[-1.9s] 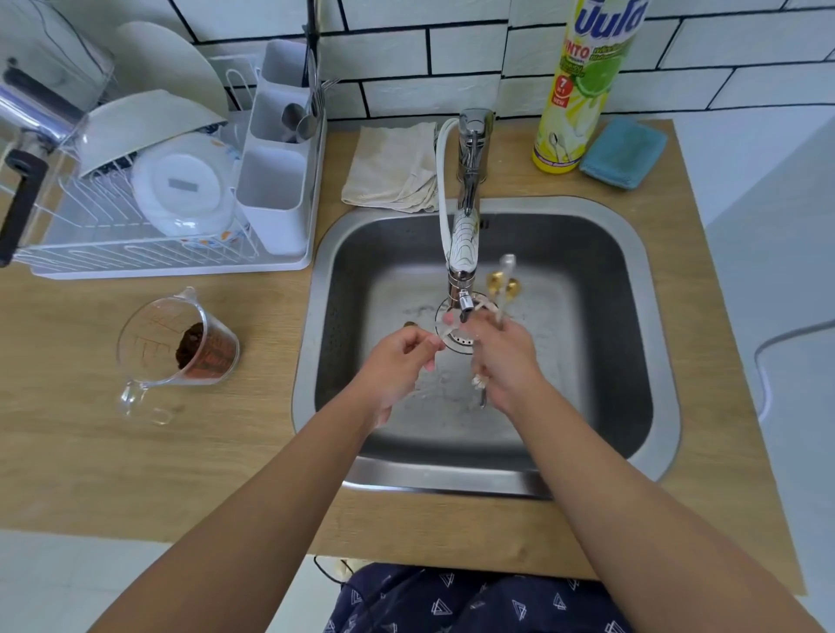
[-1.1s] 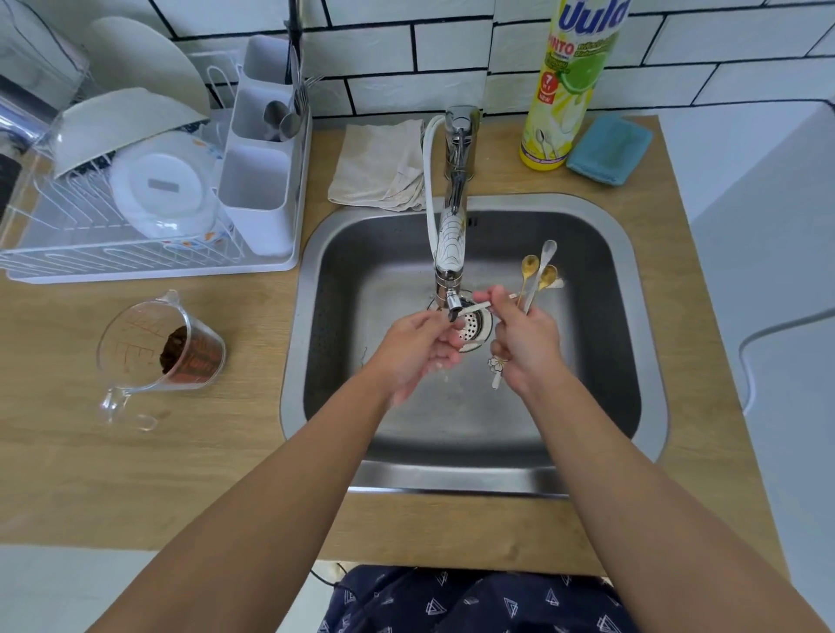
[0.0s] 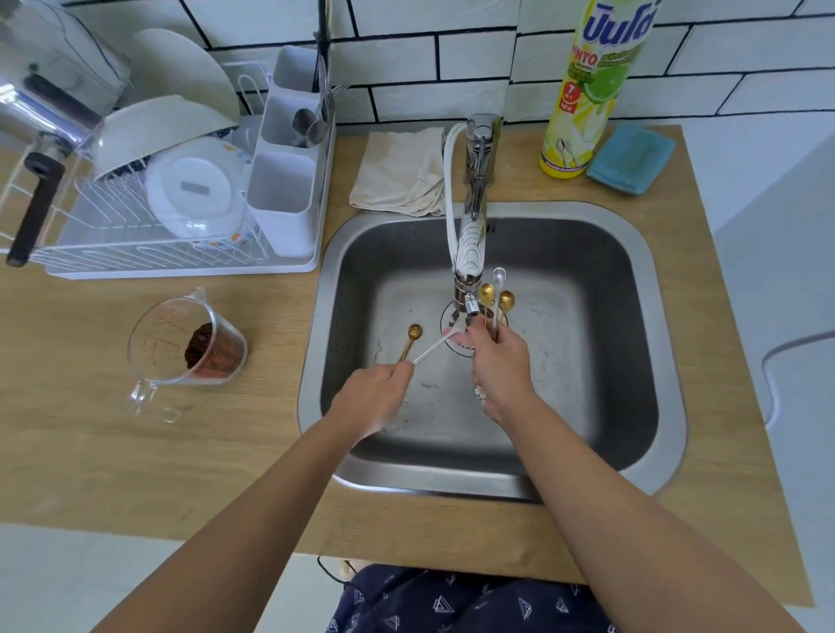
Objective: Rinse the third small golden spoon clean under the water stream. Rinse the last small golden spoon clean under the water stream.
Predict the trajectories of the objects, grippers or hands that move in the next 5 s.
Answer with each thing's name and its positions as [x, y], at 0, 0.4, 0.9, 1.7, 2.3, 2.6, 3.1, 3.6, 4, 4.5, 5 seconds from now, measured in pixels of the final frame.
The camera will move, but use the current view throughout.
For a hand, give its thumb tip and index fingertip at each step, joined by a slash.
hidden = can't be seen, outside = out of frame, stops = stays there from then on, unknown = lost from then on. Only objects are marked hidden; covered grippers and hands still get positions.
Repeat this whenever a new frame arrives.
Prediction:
bunch of small gold and silver spoons: [493, 326] [507, 324] [522, 324] [533, 342] [491, 345] [484, 349] [486, 346] [490, 344] [490, 344] [542, 337] [543, 334]
small silver spoon: [434, 346] [449, 352] [491, 351] hidden hidden hidden hidden hidden hidden hidden hidden
small golden spoon: hidden hidden hidden [408, 350] [447, 361] [437, 362] [446, 354] [448, 358] [446, 361] [492, 329] [494, 319]
left hand: [403, 366]/[404, 382] [413, 370]/[424, 398] [450, 353]/[438, 383] [406, 349]/[405, 351] [456, 353]/[460, 360] [445, 357]/[449, 366] [447, 353]/[454, 361] [448, 357]/[453, 375] [447, 359]/[450, 373] [452, 342]/[465, 350] [467, 317]/[477, 336]
right hand: [474, 315]/[461, 327] [486, 309]/[472, 321] [518, 301]/[502, 326] [523, 311]/[511, 327] [459, 326]/[455, 335] [455, 332]/[444, 342] [467, 321]/[449, 331] [462, 325]/[456, 336] [468, 325]/[452, 332] [515, 312]/[516, 317] [511, 312]/[508, 316]

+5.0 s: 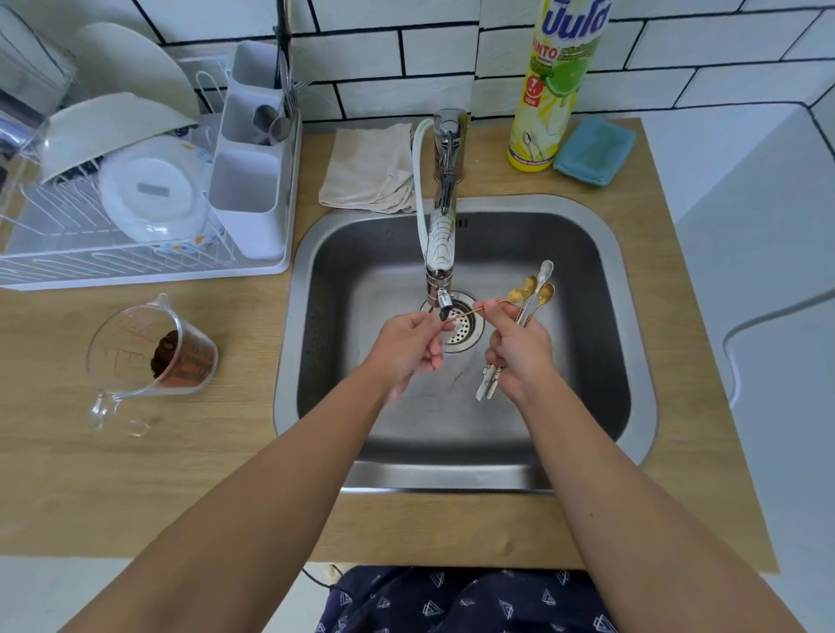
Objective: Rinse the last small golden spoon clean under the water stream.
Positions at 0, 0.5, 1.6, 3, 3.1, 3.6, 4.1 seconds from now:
bunch of small gold and silver spoons: [518, 326] [479, 334] [498, 329] [516, 335] [518, 338] [507, 353] [462, 349]
small golden spoon: [470, 313] [449, 331] [460, 320] hidden hidden hidden hidden
small golden spoon: [387, 335] [387, 335] [387, 335] [386, 339] [391, 340] [432, 344] [409, 360]
left hand: [442, 313]/[453, 331] [445, 330]/[456, 341] [419, 334]/[438, 357] [384, 353]/[377, 342] [379, 351]/[379, 346] [432, 361]/[436, 363] [420, 357]/[423, 365]
right hand: [486, 306]/[483, 310] [443, 321]/[442, 324] [461, 308]/[462, 319] [512, 310]/[502, 318] [515, 310]/[502, 317] [476, 328]/[477, 333] [431, 331]/[426, 336]

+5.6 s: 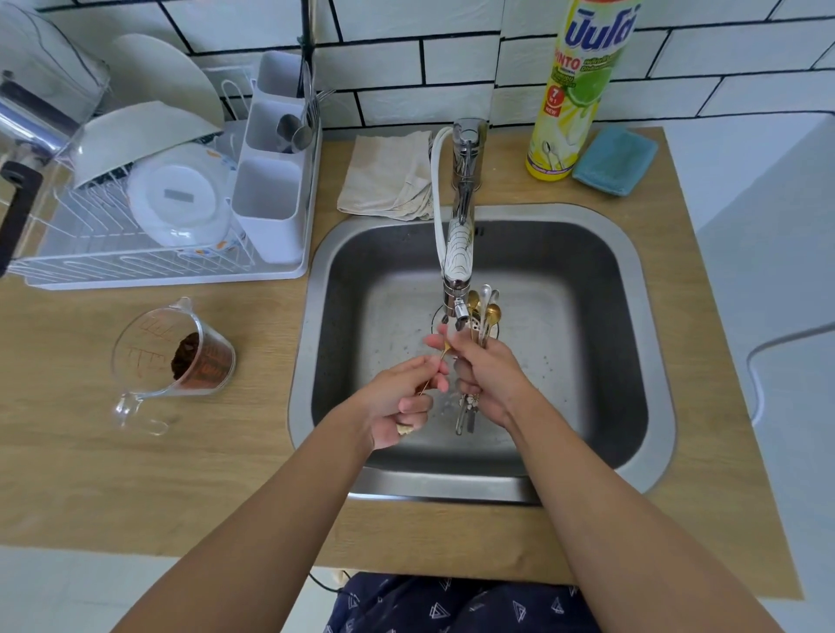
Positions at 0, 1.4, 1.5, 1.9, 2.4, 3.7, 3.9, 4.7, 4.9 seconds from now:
bunch of small gold and silver spoons: [478, 352] [501, 349] [492, 348] [491, 344] [496, 337] [543, 335] [524, 341] [479, 353] [497, 349]
small golden spoon: [429, 378] [463, 345] [455, 343] [454, 338] [443, 349] [499, 317] [493, 331] hidden hidden
left hand: [438, 361]/[444, 373] [457, 332]/[462, 345] [439, 338]/[446, 351] [436, 339]/[441, 365] [435, 378]/[422, 371] [463, 325]/[470, 343] [458, 349]/[466, 362] [458, 391]/[450, 393] [476, 364]/[464, 372]
right hand: [449, 331]/[438, 336] [463, 331]/[467, 335] [449, 335]/[454, 340] [453, 326]/[456, 336] [458, 321]/[463, 320] [516, 302]/[513, 315] [494, 312]/[498, 322] [470, 325]/[455, 340] [491, 316]/[465, 331]

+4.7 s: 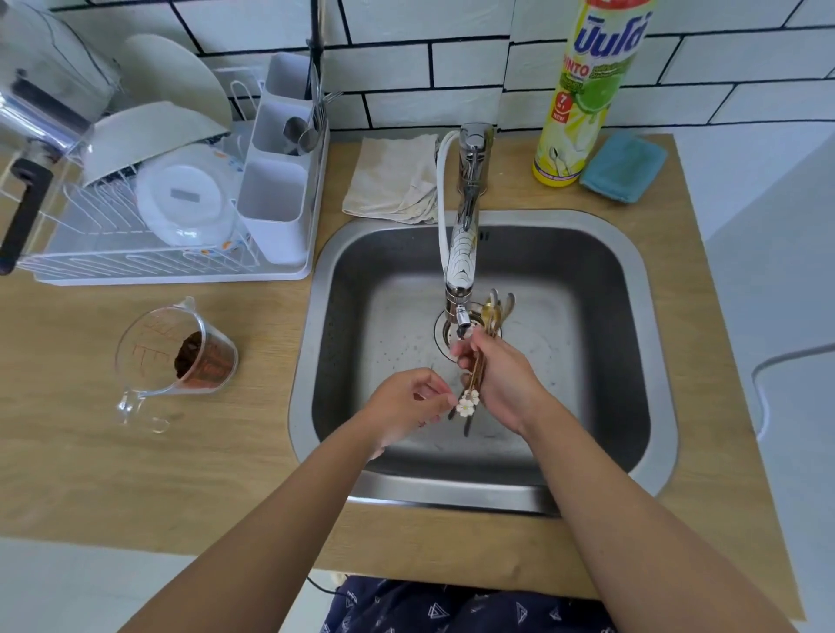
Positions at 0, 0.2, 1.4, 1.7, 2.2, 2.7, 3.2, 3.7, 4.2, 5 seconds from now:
bunch of small gold and silver spoons: [480, 359] [499, 356] [427, 378] [424, 376] [429, 377] [439, 366] [451, 349] [527, 310] [474, 336] [434, 363]
left hand: [458, 397]/[450, 399] [477, 370]/[465, 378] [449, 386]/[449, 392] [440, 383]/[442, 399] [442, 381]/[451, 405] [450, 371]/[457, 398] [453, 352]/[460, 357] [494, 311]/[501, 324] [453, 353]/[452, 371] [439, 377]/[433, 395]
right hand: [472, 330]/[457, 346] [494, 322]/[467, 337] [465, 335]/[456, 324] [453, 338]/[451, 335] [461, 324]/[446, 333] [455, 324]/[446, 314] [451, 328]/[435, 334] [536, 292]/[526, 295] [482, 303]/[496, 297] [460, 322]/[448, 322]

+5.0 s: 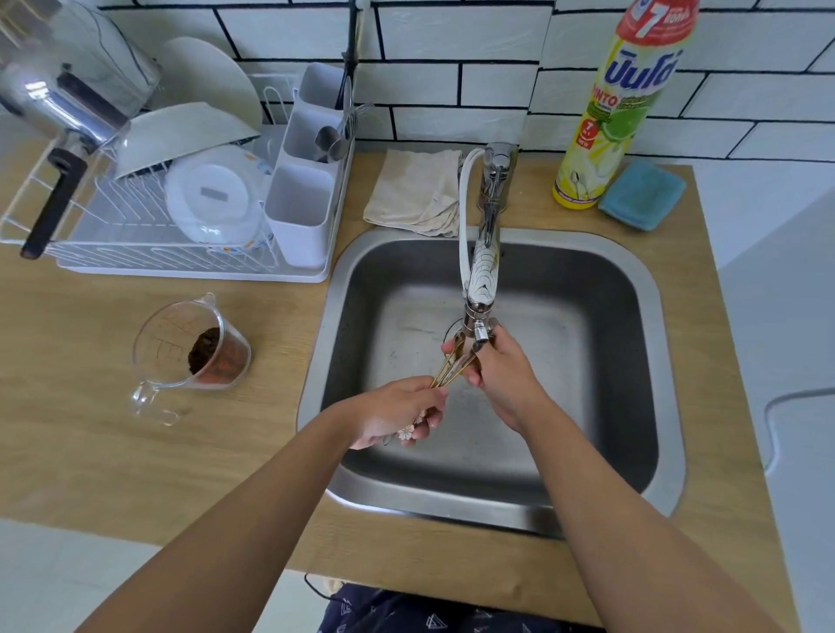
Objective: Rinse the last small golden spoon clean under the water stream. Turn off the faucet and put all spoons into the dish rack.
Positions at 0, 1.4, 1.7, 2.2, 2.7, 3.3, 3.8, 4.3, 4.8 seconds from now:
bunch of small gold and silver spoons: [445, 375] [401, 360] [398, 351] [401, 343] [396, 383] [389, 312] [403, 333] [393, 376] [497, 387]
left hand: [450, 390]/[443, 407] [403, 414]/[387, 386] [399, 380]/[392, 378] [406, 358]/[401, 369] [401, 405]/[391, 406] [397, 327]/[388, 340] [413, 363]/[401, 362] [378, 433]/[374, 403] [502, 404]/[497, 428]
right hand: [473, 336]/[461, 335] [525, 302]/[524, 289] [523, 210]/[497, 142] [527, 331]/[545, 332] [508, 388]/[529, 350] [522, 347]/[533, 347] [534, 355]/[533, 346] [514, 400]/[523, 371] [492, 350]/[480, 369]

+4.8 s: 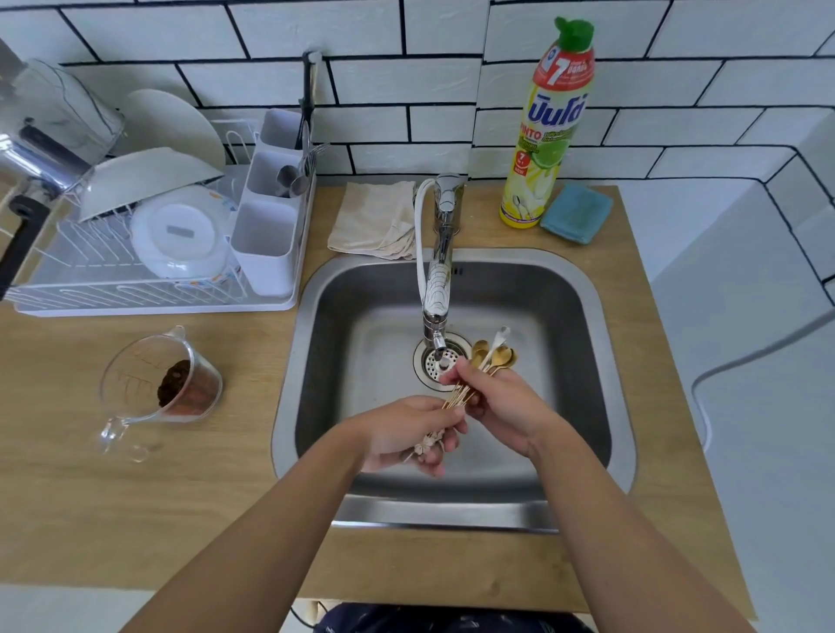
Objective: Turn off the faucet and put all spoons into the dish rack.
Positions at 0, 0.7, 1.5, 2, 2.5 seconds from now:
bunch of small gold and silver spoons: [461, 393] [492, 376] [457, 189] [278, 202] [274, 233]
left hand: [466, 408]/[463, 431] [382, 338]/[434, 360] [228, 250]/[285, 250] [185, 142]/[237, 174] [204, 171]/[238, 182]
right hand: [454, 359]/[444, 378] [463, 363]/[444, 382] [412, 183]/[385, 225] [262, 199]/[276, 231] [253, 239]/[277, 253]

